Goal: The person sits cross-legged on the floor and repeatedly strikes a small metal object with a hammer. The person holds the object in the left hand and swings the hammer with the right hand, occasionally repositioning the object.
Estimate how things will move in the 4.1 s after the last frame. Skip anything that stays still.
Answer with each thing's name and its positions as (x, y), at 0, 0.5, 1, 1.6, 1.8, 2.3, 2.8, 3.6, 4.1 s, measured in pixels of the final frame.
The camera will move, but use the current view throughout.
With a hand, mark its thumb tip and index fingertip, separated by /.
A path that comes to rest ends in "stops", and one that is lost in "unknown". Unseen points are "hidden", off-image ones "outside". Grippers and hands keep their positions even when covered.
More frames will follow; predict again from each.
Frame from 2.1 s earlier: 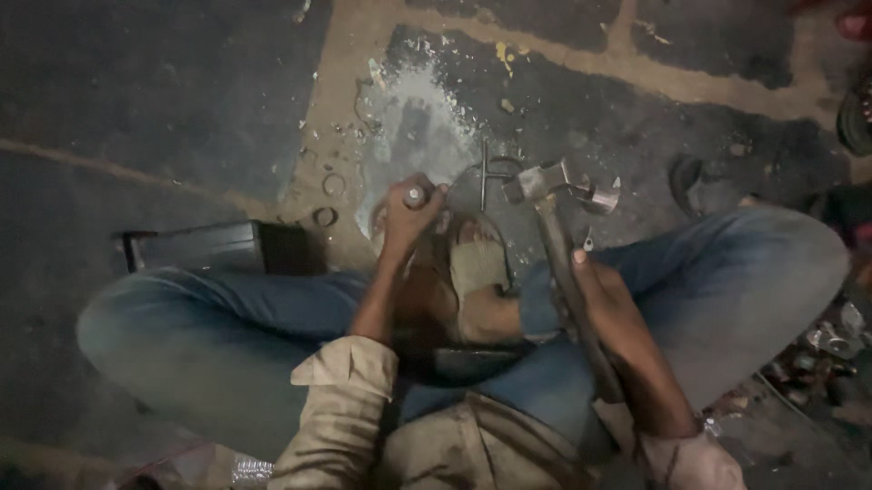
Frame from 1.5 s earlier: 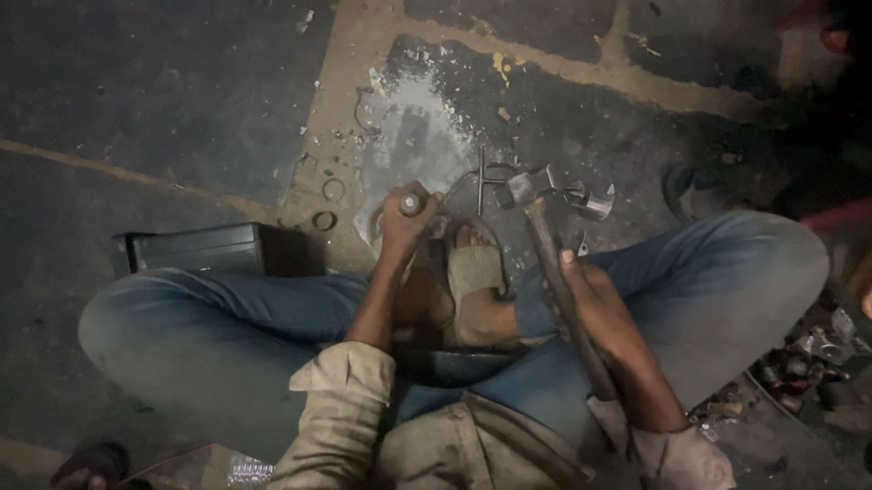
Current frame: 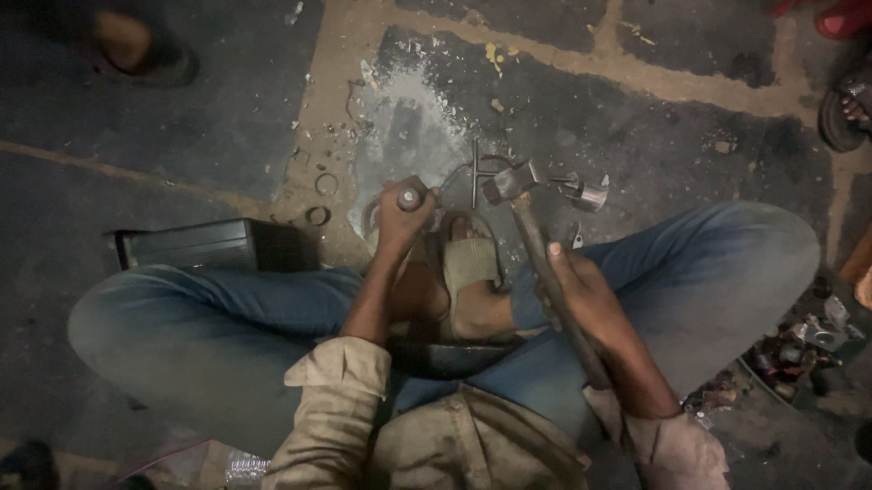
sledge hammer with wooden handle: (533, 238) (533, 237) (532, 235) (529, 232) (528, 229) (516, 196) (506, 187) (549, 156) (538, 170)
short metal rod: (409, 199) (414, 199) (414, 196) (412, 193) (417, 193) (424, 194) (428, 199) (391, 182) (409, 188)
left hand: (435, 190)/(426, 204) (440, 192)/(431, 205) (439, 189)/(429, 202) (437, 185)/(428, 198) (440, 189)/(430, 200) (446, 193)/(435, 192) (451, 201)/(442, 198) (416, 177)/(406, 186) (433, 188)/(420, 195)
right hand: (559, 248)/(544, 280) (560, 246)/(543, 279) (559, 245)/(542, 275) (556, 244)/(541, 271) (557, 245)/(543, 274) (527, 243)/(545, 238) (539, 225)/(547, 200) (544, 188)/(562, 154) (548, 200)/(561, 155)

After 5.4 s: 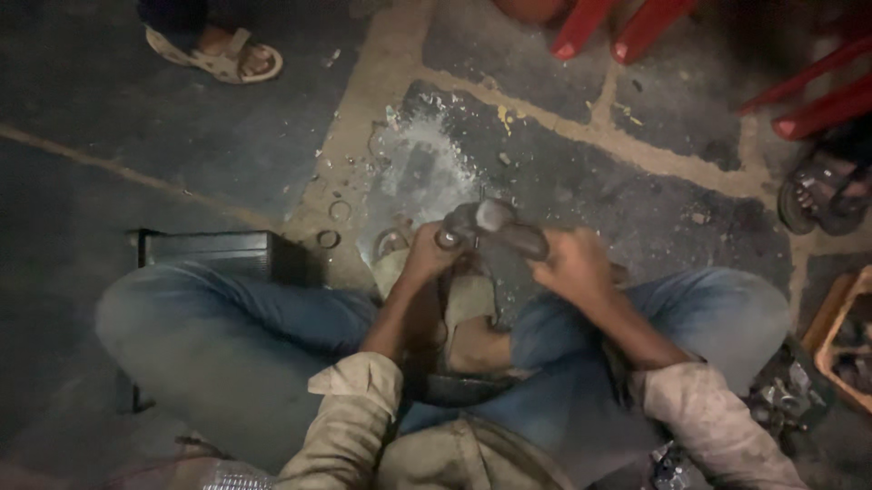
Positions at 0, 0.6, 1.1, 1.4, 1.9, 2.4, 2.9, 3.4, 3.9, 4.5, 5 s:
sledge hammer with wooden handle: (518, 235) (498, 225) (536, 198) (537, 210) (500, 219) (481, 214) (469, 214) (474, 216) (468, 219) (493, 208) (481, 222)
short metal rod: (448, 238) (447, 218) (417, 213) (423, 215) (456, 236) (464, 241) (456, 243) (461, 241) (451, 243) (417, 215) (415, 222)
left hand: (466, 246)/(461, 238) (474, 251)/(468, 241) (439, 215)/(428, 217) (443, 218)/(433, 227) (469, 244)/(463, 237) (429, 265)/(401, 221) (425, 360)/(441, 336) (431, 358)/(447, 331) (446, 266)/(445, 217) (423, 233)/(417, 202) (423, 239)/(413, 211)
right hand: (534, 266)/(536, 247) (533, 262)/(548, 247) (545, 237)/(556, 203) (546, 239)/(556, 207) (484, 248)/(497, 233) (466, 245)/(476, 223) (459, 248)/(464, 229) (462, 250)/(468, 230) (454, 252)/(462, 238) (479, 234)/(488, 228) (470, 249)/(476, 234)

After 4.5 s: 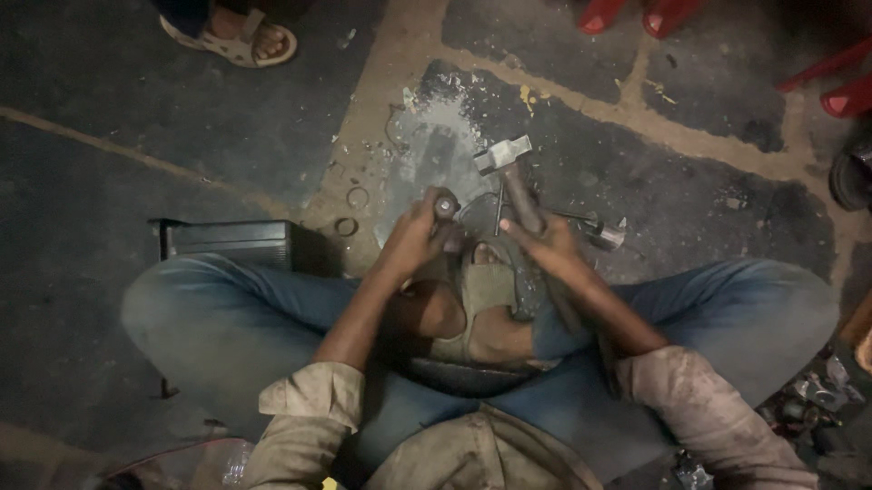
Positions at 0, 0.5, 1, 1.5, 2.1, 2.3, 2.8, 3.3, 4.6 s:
sledge hammer with wooden handle: (522, 200) (510, 215) (508, 218) (504, 224) (504, 224) (503, 224) (503, 223) (528, 213) (520, 222)
left hand: (450, 226)/(444, 195) (451, 233)/(441, 204) (448, 233)/(440, 202) (450, 231)/(439, 202) (454, 229)/(442, 198) (451, 229)/(441, 197) (452, 228)/(440, 196) (439, 235)/(434, 191) (444, 244)/(441, 202)
right hand: (507, 227)/(516, 220) (498, 243)/(503, 227) (496, 245)/(507, 231) (491, 249)/(503, 235) (490, 249)/(500, 234) (490, 251)/(498, 243) (492, 251)/(497, 245) (533, 243)/(549, 199) (532, 254)/(544, 213)

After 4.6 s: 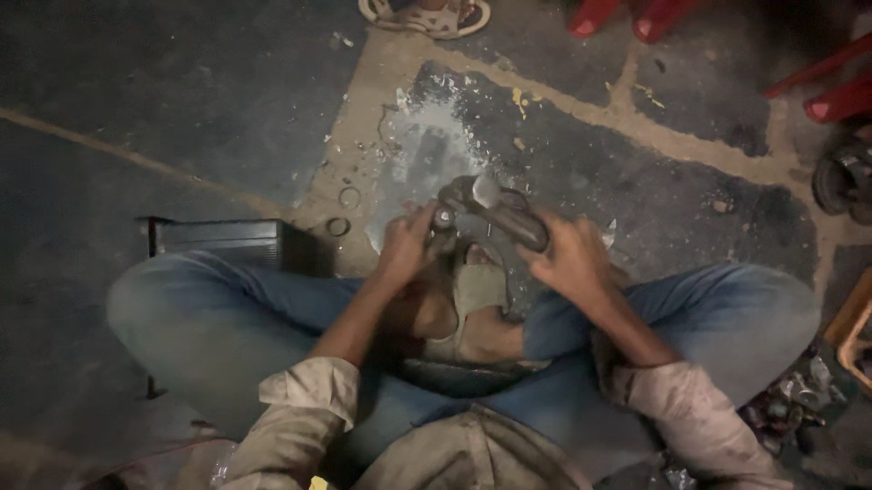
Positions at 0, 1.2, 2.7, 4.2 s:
sledge hammer with wooden handle: (512, 220) (558, 197) (623, 257) (581, 186)
short metal rod: (444, 218) (451, 197) (432, 198) (467, 239)
left hand: (437, 243)/(434, 201) (444, 227)/(440, 181) (441, 217)/(428, 176) (454, 253)/(484, 217)
right hand: (523, 253)/(535, 212) (552, 227)/(563, 211) (552, 283)/(575, 292) (534, 236)/(549, 247)

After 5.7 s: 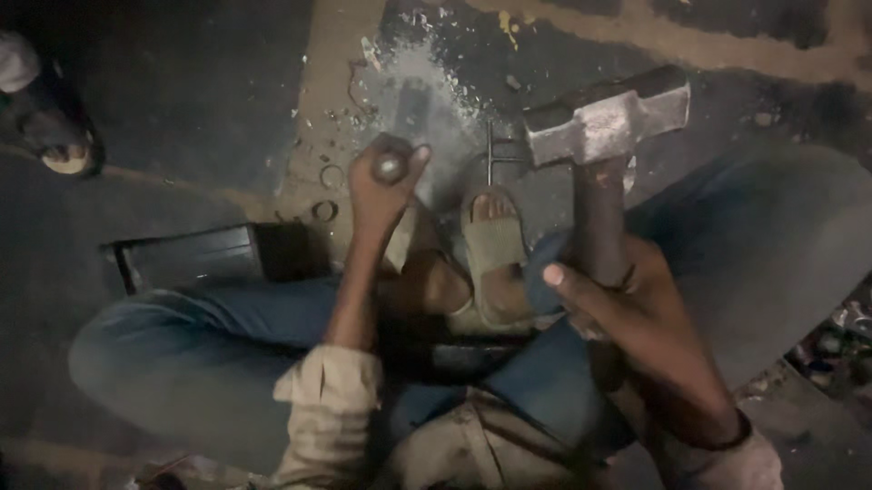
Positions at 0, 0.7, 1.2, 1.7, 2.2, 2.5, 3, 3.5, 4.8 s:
sledge hammer with wooden handle: (599, 211) (635, 199) (627, 208) (599, 225) (594, 233) (600, 234) (594, 233) (592, 232) (586, 231)
short metal rod: (390, 167) (434, 225) (434, 223) (440, 215) (454, 210) (450, 216) (451, 214) (447, 213) (455, 218)
left hand: (421, 157)/(408, 160) (468, 215)/(452, 216) (465, 219)/(451, 220) (468, 209)/(457, 213) (485, 208)/(457, 203) (479, 208)/(461, 209) (478, 215)/(468, 211) (478, 209)/(462, 205) (478, 217)/(465, 211)
right hand: (554, 274)/(567, 281) (590, 252)/(605, 261) (585, 254)/(595, 268) (566, 269)/(573, 266) (568, 280)/(572, 274) (568, 279)/(575, 274) (563, 279)/(570, 269) (562, 280)/(570, 273) (559, 279)/(564, 268)

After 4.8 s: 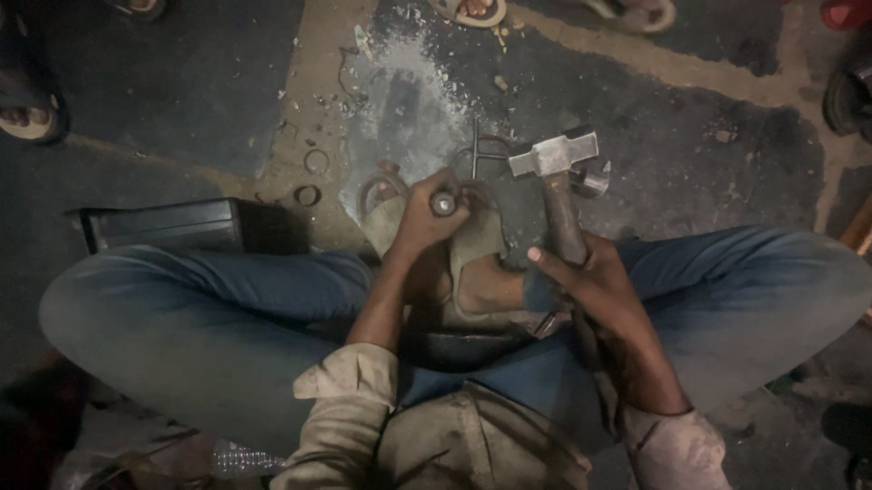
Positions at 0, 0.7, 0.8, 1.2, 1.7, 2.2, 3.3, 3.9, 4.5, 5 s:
sledge hammer with wooden handle: (561, 215) (560, 210) (570, 207) (525, 211) (570, 173) (608, 193) (523, 208) (576, 158) (552, 187) (552, 192)
short metal rod: (443, 204) (443, 205) (447, 206) (455, 203) (464, 196) (447, 191) (453, 203) (445, 202) stops
left hand: (464, 204)/(453, 198) (466, 207)/(457, 198) (469, 212)/(465, 192) (471, 212)/(475, 186) (482, 202)/(473, 184) (469, 195)/(464, 185) (471, 211)/(474, 197) (465, 205)/(468, 188) (463, 203)/(457, 183) (467, 206)/(456, 204)
right hand: (537, 255)/(541, 249) (538, 252)/(548, 243) (545, 243)/(558, 227) (547, 238)/(551, 201) (586, 210)/(600, 187) (590, 210)/(606, 204) (551, 234)/(560, 207) (581, 203)/(598, 174) (567, 223)/(576, 191) (564, 225)/(574, 189)

